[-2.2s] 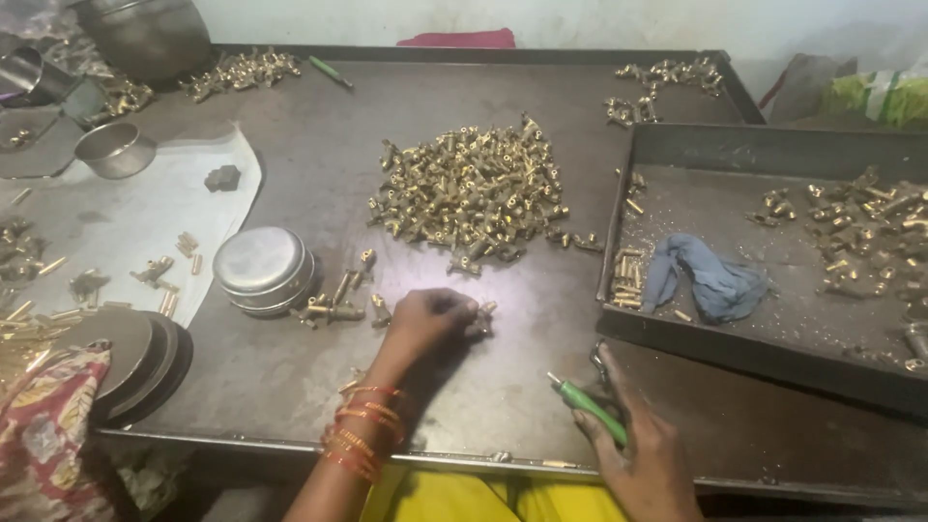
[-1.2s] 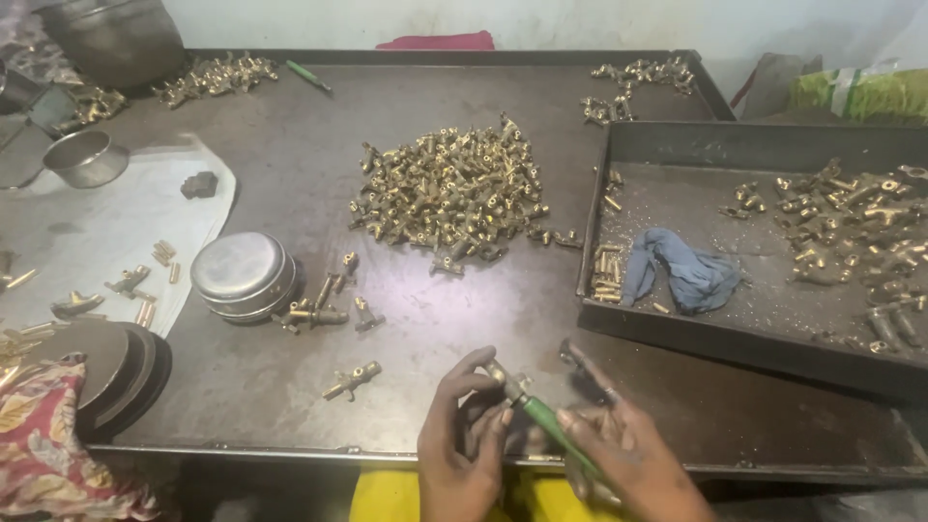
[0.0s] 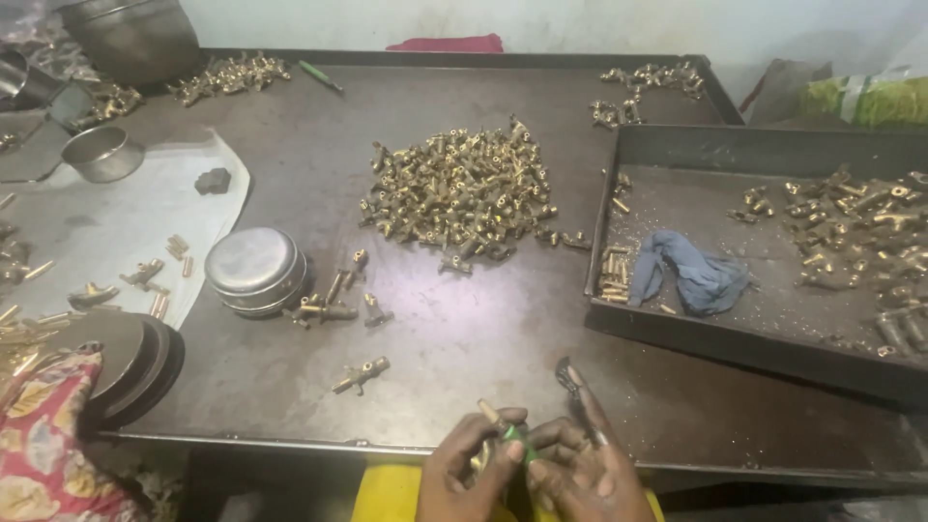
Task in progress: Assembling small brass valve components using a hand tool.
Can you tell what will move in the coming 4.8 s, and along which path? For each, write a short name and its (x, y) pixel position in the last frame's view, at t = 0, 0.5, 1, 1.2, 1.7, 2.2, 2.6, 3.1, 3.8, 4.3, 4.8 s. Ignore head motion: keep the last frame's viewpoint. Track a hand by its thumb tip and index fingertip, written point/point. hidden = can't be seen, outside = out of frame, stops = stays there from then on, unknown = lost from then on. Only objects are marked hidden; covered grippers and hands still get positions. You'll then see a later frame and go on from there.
green-handled hand tool: (522, 451) (557, 505) (551, 507) (545, 512) (526, 477) (507, 468) (532, 456) (538, 473) (546, 465) (551, 477) (551, 470)
brass valve body: (480, 457) (512, 489) (504, 493) (499, 494) (461, 444) (467, 434) (484, 408) (487, 424) (451, 393) (492, 433) (489, 422)
small tapered brass plug: (490, 413) (560, 454) (553, 469) (554, 453) (504, 400) hidden hidden hidden (505, 424) hidden hidden
left hand: (516, 446)/(516, 417) (551, 473)/(557, 475) (541, 482)/(546, 484) (542, 482)/(544, 477) (505, 425)/(491, 417) (436, 385)/(469, 381) (472, 401)/(480, 367) (480, 429)/(487, 389) (447, 396)/(443, 353) (483, 429)/(489, 400) (483, 419)/(483, 390)
right hand: (539, 467)/(573, 386) (536, 438)/(545, 379) (513, 462)/(502, 415) (528, 424)/(506, 390) (530, 464)/(558, 383) (520, 488)/(539, 398) (546, 451)/(559, 392) (550, 464)/(532, 408) (564, 459)/(566, 408) (559, 460)/(556, 414) (557, 456)/(538, 417)

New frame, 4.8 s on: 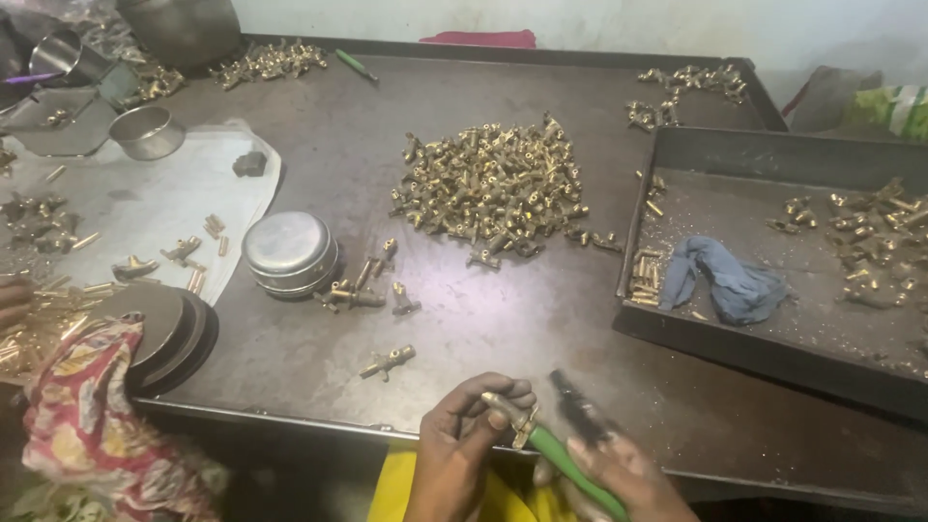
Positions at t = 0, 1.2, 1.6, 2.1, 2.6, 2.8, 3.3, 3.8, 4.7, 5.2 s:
green-handled hand tool: (571, 467) (593, 466) (595, 466) (589, 471) (569, 451) (573, 462) (562, 455) (556, 457) (628, 396) (610, 394)
brass valve body: (512, 415) (453, 382) (460, 392) (463, 395) (463, 396) (470, 400) (479, 404) (490, 415) (202, 242) (202, 242)
brass valve body: (484, 257) (484, 257) (484, 257) (484, 257) (484, 257) (484, 257) (484, 257) (484, 257) (484, 257) (511, 301)
small tapered brass plug: hidden (534, 417) (533, 424) (548, 412) (527, 414) (511, 419) (511, 422) hidden hidden hidden
left hand: (506, 411)/(507, 383) (440, 378)/(440, 348) (449, 392)/(448, 359) (451, 393)/(449, 362) (453, 392)/(451, 362) (463, 394)/(462, 363) (479, 399)/(477, 368) (488, 416)/(486, 379) (457, 252)/(464, 233) (506, 295)/(499, 298)
right hand: (579, 452)/(559, 413) (573, 465)/(620, 383) (625, 414)/(597, 438) (600, 451)/(583, 403) (571, 456)/(605, 376) (558, 456)/(598, 373) (559, 463)/(574, 402) (535, 452)/(571, 361) (623, 399)/(650, 338) (607, 405)/(639, 338)

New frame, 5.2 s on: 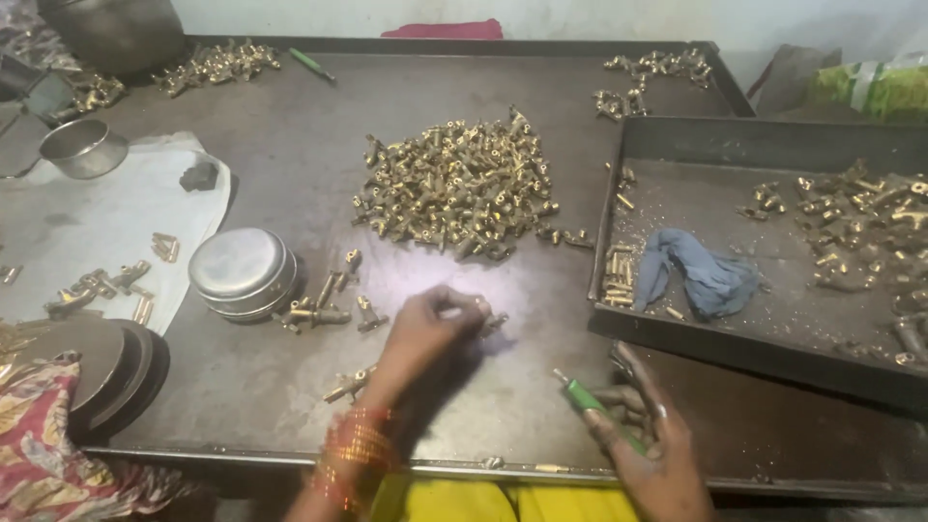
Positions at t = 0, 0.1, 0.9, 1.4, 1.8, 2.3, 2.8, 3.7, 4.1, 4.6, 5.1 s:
green-handled hand tool: (594, 410) (580, 413) (570, 445) (563, 453) (551, 457) (551, 461) (569, 474) (577, 473) (566, 471) (567, 479) (593, 414)
brass valve body: (487, 318) (503, 343) (477, 385) (473, 391) (476, 404) (477, 412) (503, 430) (495, 416) (498, 428) (463, 386) (504, 365)
brass valve body: (368, 315) (368, 315) (368, 315) (368, 315) (368, 315) (368, 315) (368, 315) (368, 315) (368, 315) (368, 315) (394, 330)
small tapered brass plug: hidden hidden (525, 410) (526, 419) (514, 431) (512, 435) hidden hidden hidden (526, 427) (563, 378)
left hand: (482, 310)/(476, 311) (502, 328)/(497, 332) (488, 389)/(477, 345) (478, 392)/(467, 345) (475, 403)/(475, 363) (474, 410)/(475, 378) (503, 428)/(504, 393) (470, 407)/(484, 386) (497, 423)/(493, 385) (469, 386)/(470, 354) (365, 301)/(373, 276)
right hand: (592, 422)/(624, 349) (575, 422)/(608, 351) (573, 446)/(600, 372) (575, 462)/(604, 379) (558, 463)/(586, 373) (559, 464)/(584, 375) (553, 462)/(577, 366) (564, 462)/(592, 375) (544, 463)/(566, 373) (571, 459)/(580, 399) (599, 413)/(627, 352)

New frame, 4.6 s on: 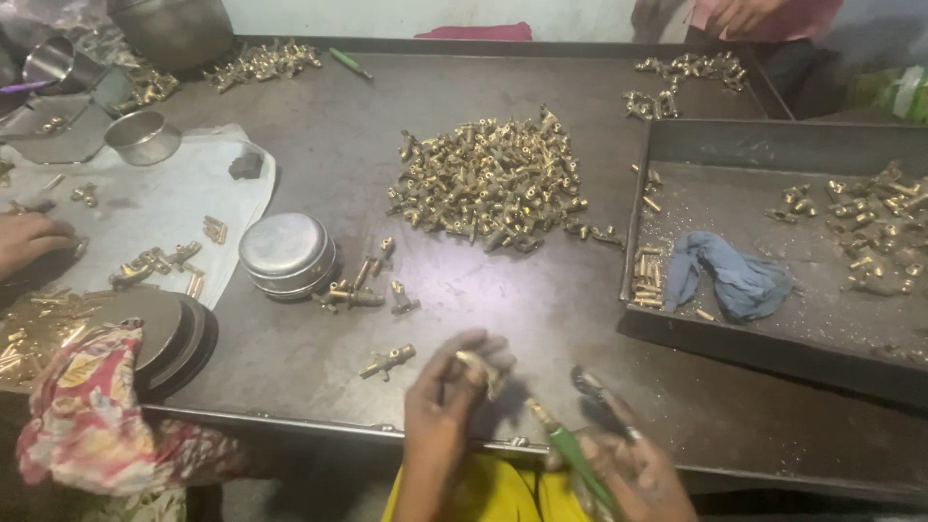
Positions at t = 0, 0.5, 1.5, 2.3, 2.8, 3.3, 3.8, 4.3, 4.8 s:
green-handled hand tool: (579, 463) (604, 403) (554, 410) (585, 434) (618, 424) (648, 419) (643, 414) (646, 415) (644, 422)
brass valve body: (480, 370) (519, 353) (519, 353) (519, 353) (519, 353) (519, 353) (519, 353) (519, 353) (526, 327)
brass valve body: (402, 299) (423, 312) (488, 354) (496, 375) (482, 389) stops
small tapered brass plug: (539, 413) (575, 368) (515, 376) hidden hidden hidden hidden hidden hidden
small tapered brass plug: hidden hidden hidden (449, 336) (449, 336) (476, 330) hidden hidden hidden
left hand: (486, 369)/(488, 340) (387, 291)/(395, 268) (481, 359)/(484, 338) (469, 370)/(472, 350) (471, 393)/(477, 375) (475, 337)/(475, 334) (517, 368)/(513, 360) (503, 381)/(504, 371) (535, 341)/(533, 335)
right hand: (583, 443)/(592, 388) (610, 401)/(638, 345) (559, 413)/(581, 340) (566, 434)/(595, 337) (605, 422)/(632, 339) (638, 415)/(669, 337) (636, 408)/(663, 332) (637, 417)/(666, 339) (634, 418)/(664, 343)

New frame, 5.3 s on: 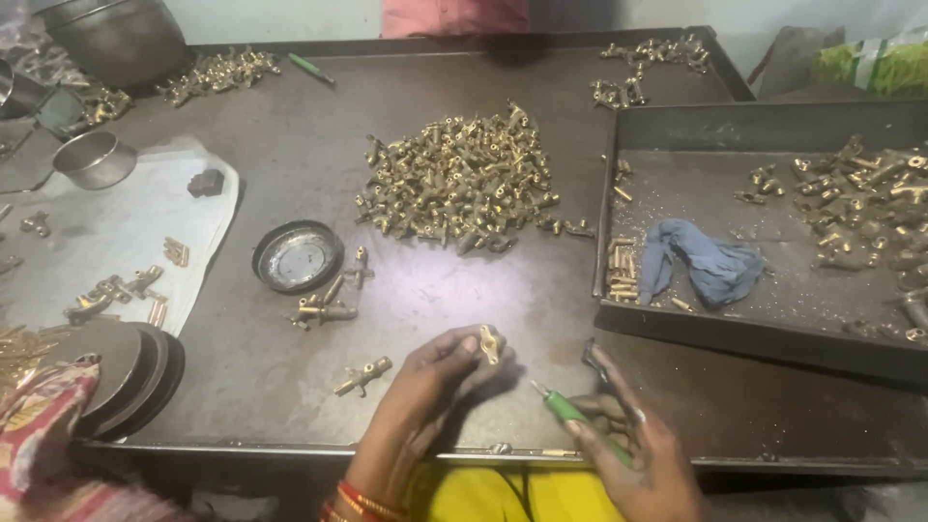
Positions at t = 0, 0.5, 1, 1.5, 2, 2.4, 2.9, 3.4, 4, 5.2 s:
green-handled hand tool: (581, 425) (556, 429) (569, 449) (508, 479) (542, 503) (545, 506) (538, 513) (509, 467) (500, 462) (544, 472)
brass valve body: (490, 345) (503, 386) (482, 424) (462, 461) hidden hidden hidden (460, 435) (450, 412) (387, 359)
small tapered brass plug: hidden hidden (508, 414) (480, 400) (538, 430) (548, 447) (516, 411) (488, 379) (469, 427) (493, 415)
left hand: (476, 342)/(493, 337) (498, 388)/(497, 358) (438, 442)/(439, 395) (495, 446)/(494, 413) (534, 464)/(540, 460) (533, 473)/(548, 471) (531, 482)/(538, 486) (504, 414)/(495, 406) (418, 378)/(450, 364) (389, 367)/(370, 321)
right hand: (576, 426)/(599, 352) (560, 417)/(571, 360) (550, 459)/(581, 363) (531, 489)/(515, 405) (539, 440)/(530, 387) (498, 487)/(535, 388) (503, 454)/(483, 415) (532, 453)/(551, 371) (511, 470)/(522, 376) (549, 453)/(535, 398)

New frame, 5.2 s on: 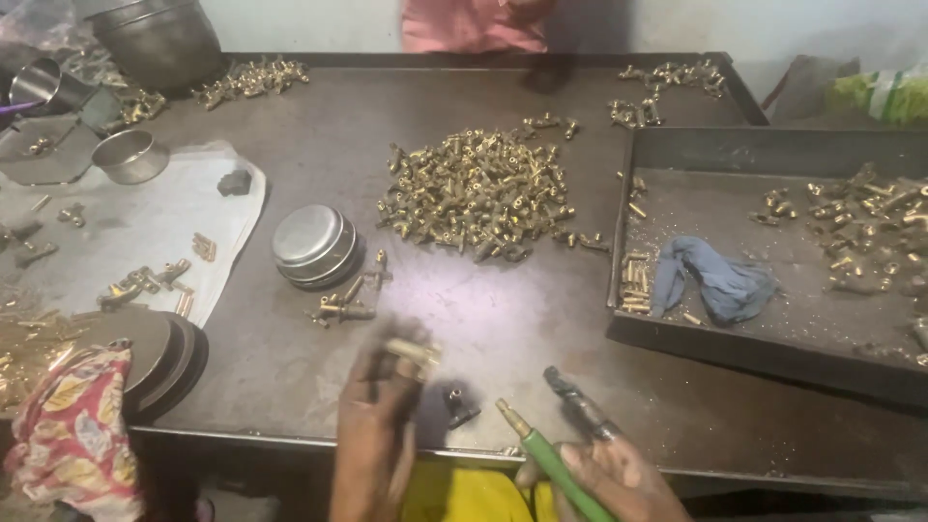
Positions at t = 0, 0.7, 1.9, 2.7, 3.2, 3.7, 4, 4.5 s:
green-handled hand tool: (561, 474) (565, 459) (569, 449) (577, 461) (544, 482) (569, 509) (566, 509) (547, 494)
brass valve body: (415, 355) (502, 423) (165, 255) (165, 255) hidden hidden hidden hidden
brass valve body: (458, 407) (458, 407) (489, 391) (450, 413) (490, 460) (496, 462) (500, 464) (507, 467)
small tapered brass plug: hidden hidden hidden (514, 428) (505, 408) (572, 457) (574, 458) (547, 423)
left hand: (416, 363)/(398, 320) (494, 421)/(501, 395) (477, 390)/(479, 373) (461, 414)/(442, 371) (527, 447)/(530, 417) (562, 479)/(568, 482) (558, 481)/(567, 489) (544, 456)/(547, 449)
right hand: (568, 455)/(553, 402) (547, 453)/(578, 364) (563, 453)/(584, 375) (554, 471)/(582, 386) (557, 475)/(566, 375) (534, 475)/(566, 390) (554, 435)/(543, 385) (571, 435)/(577, 347)

